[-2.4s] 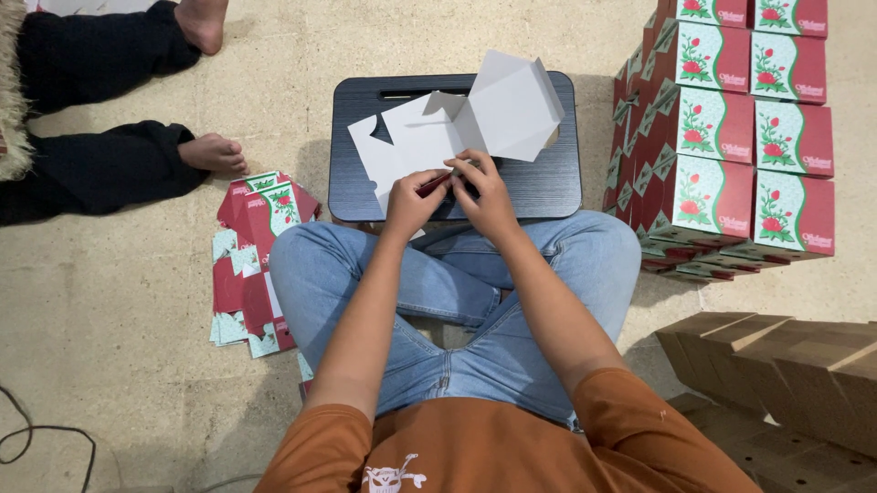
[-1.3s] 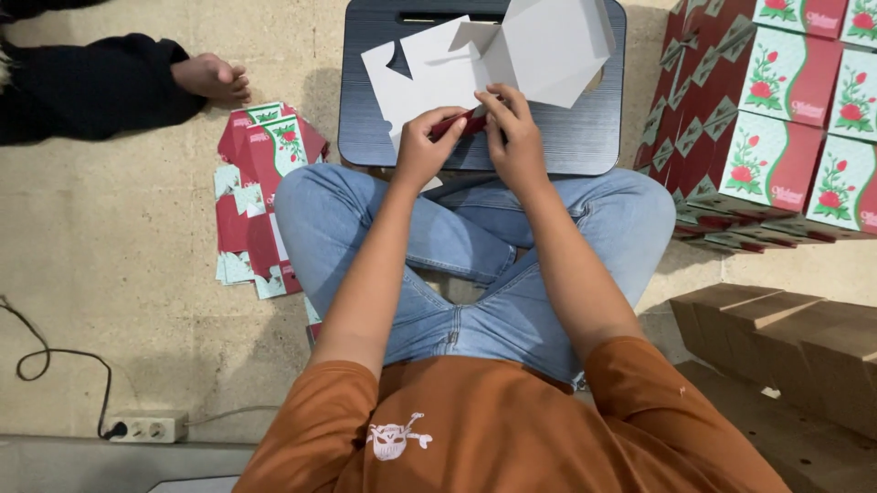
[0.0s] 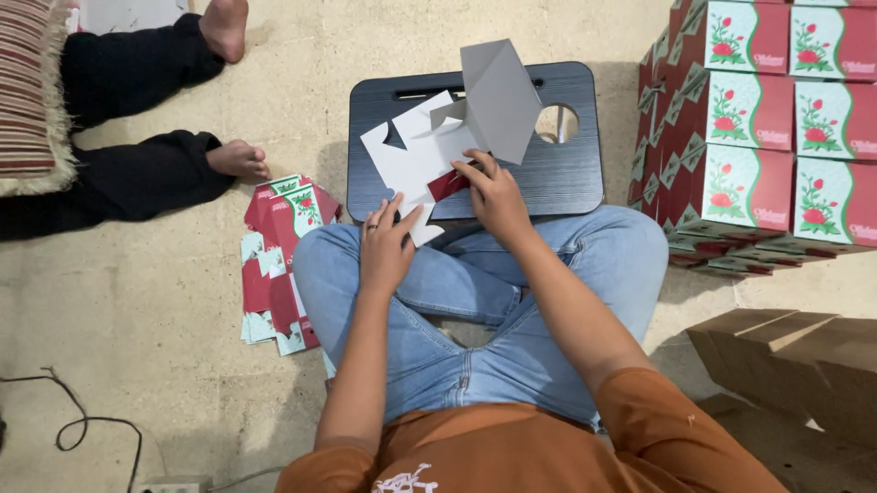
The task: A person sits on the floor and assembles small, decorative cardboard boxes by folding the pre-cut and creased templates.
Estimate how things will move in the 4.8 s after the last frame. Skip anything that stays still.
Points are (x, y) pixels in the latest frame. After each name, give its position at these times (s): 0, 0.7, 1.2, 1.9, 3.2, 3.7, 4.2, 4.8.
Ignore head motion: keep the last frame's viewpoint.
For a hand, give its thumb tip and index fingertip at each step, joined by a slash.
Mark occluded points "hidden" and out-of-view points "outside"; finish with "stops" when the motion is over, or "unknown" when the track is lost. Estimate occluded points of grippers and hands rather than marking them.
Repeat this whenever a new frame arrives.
red and mint rose-print cardboard box: (447, 140) (453, 142) (461, 134) (437, 138) (431, 135) (433, 129) (415, 154) (408, 148)
left hand: (409, 238)/(421, 207) (426, 192)/(426, 175) (444, 192)/(446, 156) (374, 187)/(354, 163) (399, 194)/(374, 168) (445, 213)/(414, 165) (423, 212)/(417, 193) (402, 196)/(400, 191)
right hand: (476, 180)/(451, 164) (469, 183)/(457, 158) (469, 185)/(452, 165) (455, 190)/(465, 166) (437, 205)/(454, 197) (455, 200)/(454, 178) (482, 217)/(448, 205) (462, 207)/(452, 164)

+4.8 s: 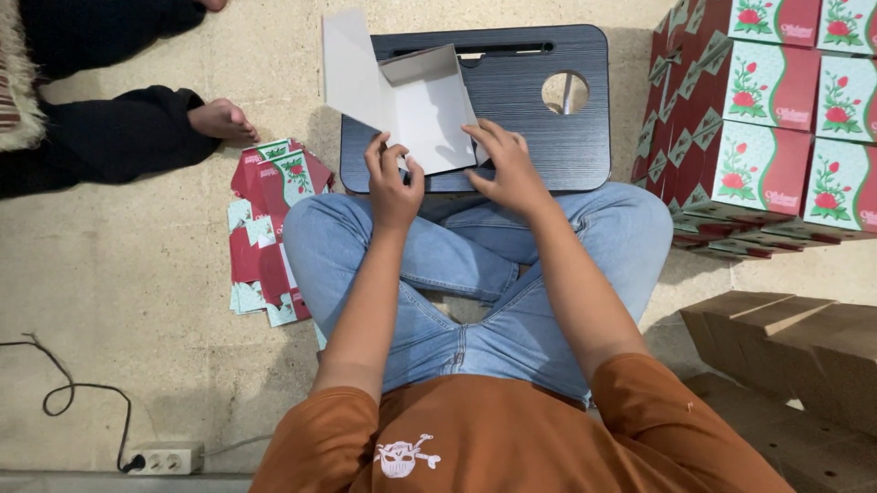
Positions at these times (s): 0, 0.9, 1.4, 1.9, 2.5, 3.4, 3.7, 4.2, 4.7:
red and mint rose-print cardboard box: (414, 107) (442, 103) (412, 113) (406, 95) (444, 57) (432, 91) (447, 92) (439, 53) (445, 48)
dark gray lap desk: (474, 110) (474, 110) (474, 110) (474, 110) (474, 110) (482, 92) (473, 89) stops
left hand: (406, 160)/(404, 153) (419, 175)/(425, 168) (402, 180)/(392, 171) (396, 157)/(381, 140) (400, 122)/(404, 112) (398, 144)/(361, 108) (383, 143)/(352, 117) (461, 111)/(424, 67) (466, 105)/(418, 41)
right hand: (469, 174)/(460, 126) (481, 143)/(526, 87) (458, 151)/(471, 100) (460, 142)/(467, 97) (505, 112)/(506, 69) (491, 124)/(485, 85) (501, 135)/(494, 90) (478, 108)/(471, 98) (472, 112)/(471, 107)

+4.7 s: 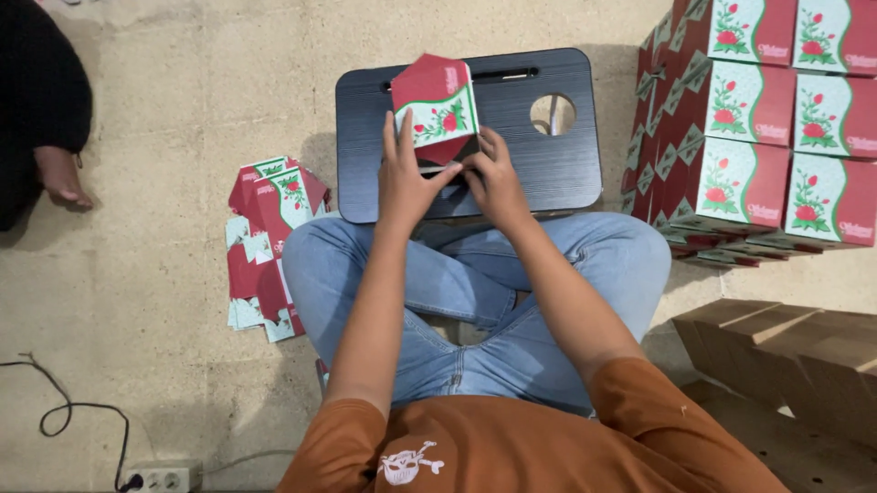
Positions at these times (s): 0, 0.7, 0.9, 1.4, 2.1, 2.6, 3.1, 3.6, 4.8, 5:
red and mint rose-print cardboard box: (436, 112) (403, 138) (404, 140) (420, 125) (421, 122) (430, 122) (415, 124) (409, 129) (418, 119) (419, 122)
left hand: (459, 168)/(408, 108) (335, 161)/(297, 176) (342, 166)/(270, 164) (463, 162)/(471, 135) (457, 148)/(462, 138) (463, 157)/(472, 138) (439, 168)/(452, 141) (431, 167)/(437, 154) (427, 163)/(425, 155) (421, 151)/(430, 147)
right hand: (465, 170)/(464, 167) (461, 165)/(464, 159) (466, 162)/(468, 154) (480, 157)/(484, 149) (484, 163)/(468, 151) (485, 149)/(488, 143) (480, 152)/(468, 136) (471, 162)/(454, 152) stops

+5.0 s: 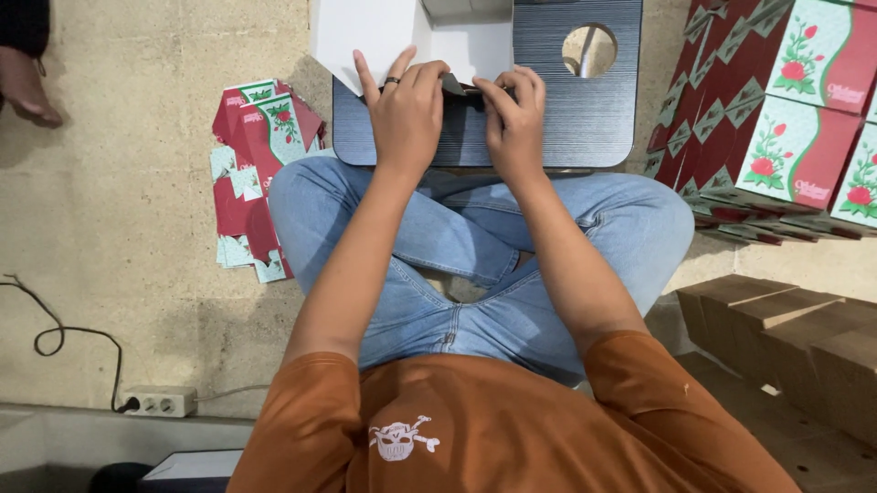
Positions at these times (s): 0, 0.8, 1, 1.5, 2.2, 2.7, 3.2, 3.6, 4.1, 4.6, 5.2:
red and mint rose-print cardboard box: (436, 41) (425, 53) (424, 56) (424, 56) (436, 45) (441, 48) (460, 55) (491, 59) (510, 66) (515, 66) (520, 74)
left hand: (435, 80)/(447, 75) (431, 84)/(443, 69) (436, 90)/(447, 71) (446, 93)/(447, 79) (452, 92)/(454, 60) (452, 94)/(456, 70) (448, 115)/(452, 97) (481, 118)/(416, 71) (483, 117)/(435, 64) (480, 115)/(436, 65) (486, 122)/(442, 63)
right hand: (491, 93)/(476, 82) (492, 94)/(477, 79) (488, 94)/(476, 80) (487, 95)/(475, 83) (488, 96)/(473, 88) (489, 95)/(474, 87) (494, 89)/(486, 82) (465, 105)/(465, 104) (498, 92)/(492, 81) (493, 102)/(504, 92) (476, 113)/(502, 65)

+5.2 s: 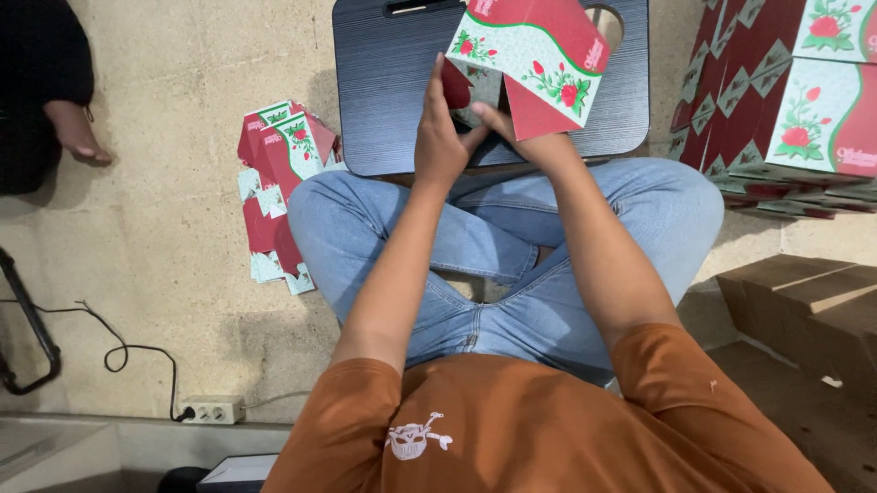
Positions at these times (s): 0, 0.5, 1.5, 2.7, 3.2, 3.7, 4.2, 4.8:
red and mint rose-print cardboard box: (518, 62) (527, 61) (525, 70) (492, 62) (490, 46) (468, 68) stops
left hand: (489, 114)/(438, 61) (499, 117)/(445, 62) (496, 118)/(442, 66) (442, 115)/(399, 58) (437, 98)/(405, 54) (464, 116)/(410, 61) (456, 112)/(407, 57) (464, 116)/(413, 60)
right hand: (475, 106)/(498, 55) (506, 85)/(508, 66) (496, 97)/(505, 68) (551, 44)/(554, 24) (551, 56)/(558, 42) (521, 69)/(512, 79) (517, 93)/(494, 59) (497, 84)/(499, 54)

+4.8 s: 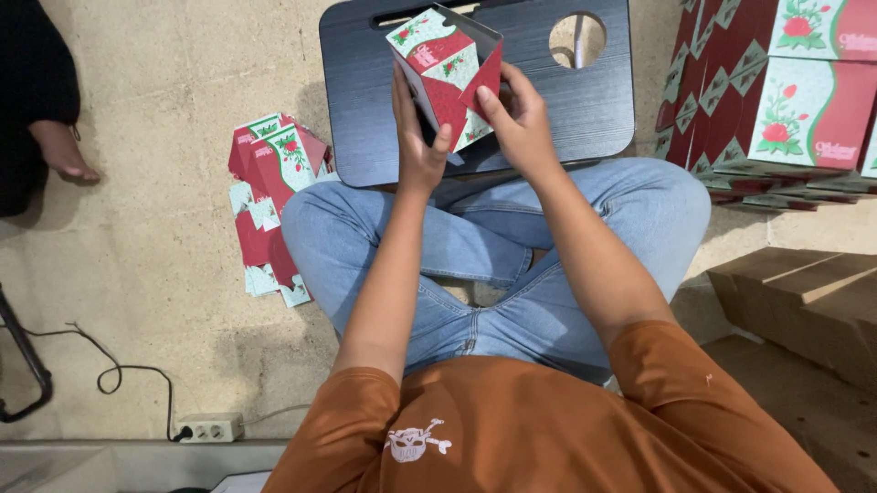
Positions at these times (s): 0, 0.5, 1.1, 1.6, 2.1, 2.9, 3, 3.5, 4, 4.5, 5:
red and mint rose-print cardboard box: (447, 74) (446, 73) (452, 71) (463, 77) (461, 78) (465, 77) (464, 75) (467, 74) (441, 68) (437, 73) (427, 70)
left hand: (450, 123)/(397, 69) (460, 127)/(396, 67) (470, 132)/(414, 92) (483, 144)/(432, 85) (462, 132)/(422, 85) (468, 133)/(429, 88) (468, 134)/(427, 90) (479, 142)/(437, 88) (439, 119)/(422, 87) (444, 115)/(429, 94) (439, 121)/(432, 100)
right hand: (480, 91)/(481, 62) (478, 94)/(484, 60) (489, 107)/(486, 58) (483, 95)/(493, 55) (501, 84)/(495, 55) (482, 94)/(494, 55) (483, 94)/(495, 54) (479, 99)/(497, 49) (460, 114)/(456, 86) (490, 97)/(474, 72) (442, 147)/(434, 88)

